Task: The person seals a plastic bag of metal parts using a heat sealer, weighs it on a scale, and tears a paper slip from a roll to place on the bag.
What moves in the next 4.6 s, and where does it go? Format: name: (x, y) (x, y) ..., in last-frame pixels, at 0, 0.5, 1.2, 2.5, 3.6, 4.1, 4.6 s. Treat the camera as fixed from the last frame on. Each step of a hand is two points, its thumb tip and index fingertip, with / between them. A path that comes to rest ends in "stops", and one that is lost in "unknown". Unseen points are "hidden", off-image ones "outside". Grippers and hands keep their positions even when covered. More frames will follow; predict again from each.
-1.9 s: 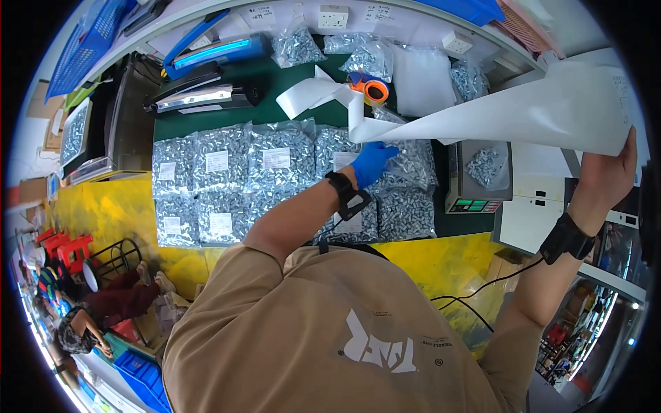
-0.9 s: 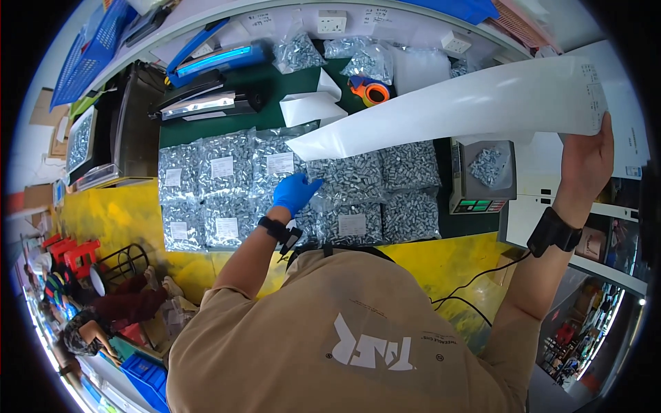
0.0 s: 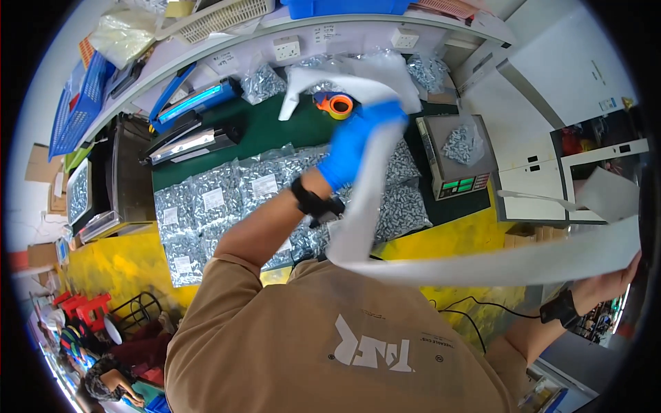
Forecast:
long blank white backing strip: (353, 232) (363, 219) (300, 153) (260, 155) (301, 138) (367, 98) (540, 316)
strip of printed white labels: (615, 206) (593, 225) (396, 152) (362, 201) stops
left hand: (385, 130)/(394, 115) (311, 130)/(315, 112) (351, 173)/(354, 164) (309, 201)/(306, 199) (334, 138)/(335, 130) (360, 110)/(363, 102) (528, 315)/(537, 311)
right hand: (633, 256)/(633, 231) (609, 255)/(606, 231) (422, 169)/(406, 160) (345, 175)/(355, 181) (435, 224)/(434, 217) (473, 270)/(473, 264) (487, 282)/(513, 241)

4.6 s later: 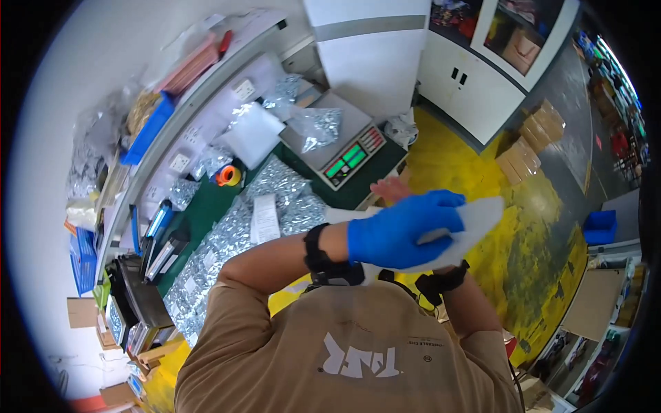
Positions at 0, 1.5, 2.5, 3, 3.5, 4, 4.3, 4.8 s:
long blank white backing strip: (465, 227) (521, 128) (474, 111) (444, 132) (392, 128) (385, 140) (395, 129) (395, 129)
left hand: (438, 240)/(449, 225) (513, 126)/(512, 123) (477, 122)/(470, 113) (436, 144)/(433, 141) (393, 140)/(394, 138) (392, 146)/(390, 146) (400, 141)/(399, 139) (421, 220)/(420, 223)
right hand: (374, 235)/(379, 172) (538, 130)/(536, 133) (471, 125)/(466, 125) (455, 144)/(452, 147) (485, 184)/(484, 185) (477, 175)/(476, 176) (491, 151)/(488, 152) (484, 108)/(482, 109)

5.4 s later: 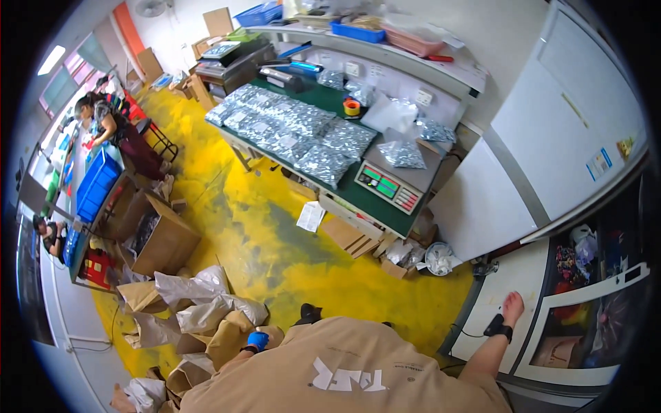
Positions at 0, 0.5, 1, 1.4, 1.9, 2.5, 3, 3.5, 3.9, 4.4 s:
strip of printed white labels: (311, 216) (311, 216) (311, 216) (311, 216) (311, 216) (311, 216) (311, 216) (300, 216) (280, 195) (256, 118)
left hand: (268, 337)/(267, 340) (230, 314)/(230, 316) (213, 248)/(215, 249) (231, 192)/(233, 194) (250, 204)/(248, 206) (293, 223)/(291, 223) (305, 205)/(304, 203) (291, 210)/(293, 211) (271, 182)/(281, 183) (239, 104)/(260, 89)
right hand: (514, 293)/(512, 292) (377, 206)/(374, 207) (326, 162)/(325, 165) (327, 167)/(326, 169) (275, 250)/(273, 251) (262, 240)/(260, 238) (272, 243)/(270, 240) (268, 243)/(267, 241) (256, 201)/(257, 202) (238, 134)/(243, 132)

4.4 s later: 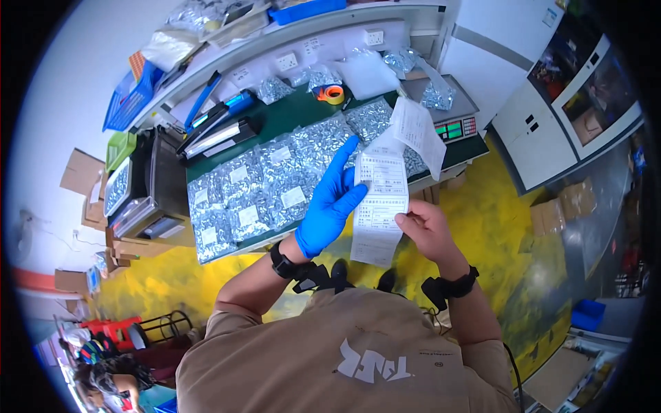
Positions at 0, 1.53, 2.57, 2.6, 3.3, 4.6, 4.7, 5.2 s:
strip of printed white labels: (384, 181) (427, 143) (439, 159) (440, 160) (449, 172) (447, 166) (443, 163) (442, 164)
white printed label: hidden (426, 126) (396, 112) (387, 113) (377, 124) (379, 116) stops
left hand: (368, 187)/(354, 142) (411, 121)/(416, 110) (392, 119)/(387, 115) (383, 120)/(378, 118) (377, 128)/(364, 124) (427, 136)/(431, 137) (439, 143)/(444, 139) (436, 160)/(439, 155)
right hand: (399, 219)/(390, 212) (435, 117)/(427, 116) (453, 152)/(444, 153) (456, 154)/(448, 155) (465, 158)/(458, 161) (461, 156)/(456, 154) (459, 154)/(454, 152) (463, 157)/(447, 158)

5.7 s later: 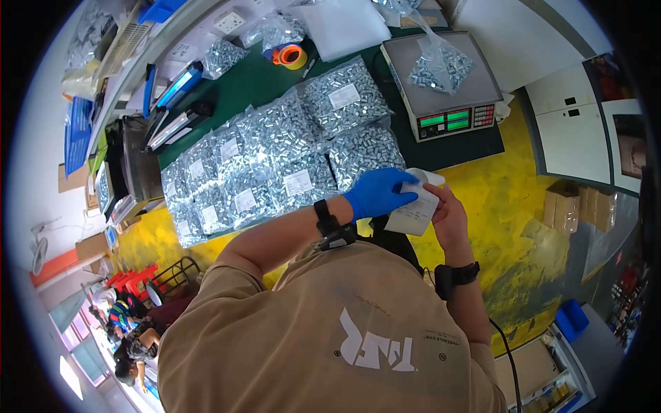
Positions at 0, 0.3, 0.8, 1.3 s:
strip of printed white labels: (421, 196) (421, 195) (436, 182) (436, 199)
white printed label: (413, 212) (418, 212) (411, 190) (361, 155)
left hand: (410, 191)/(413, 183) (407, 194)/(410, 186) (396, 174)/(397, 163) (360, 155)/(350, 151)
right hand: (449, 186)/(426, 185) (449, 184)/(426, 182) (445, 182)/(427, 180) (466, 193)/(449, 190)

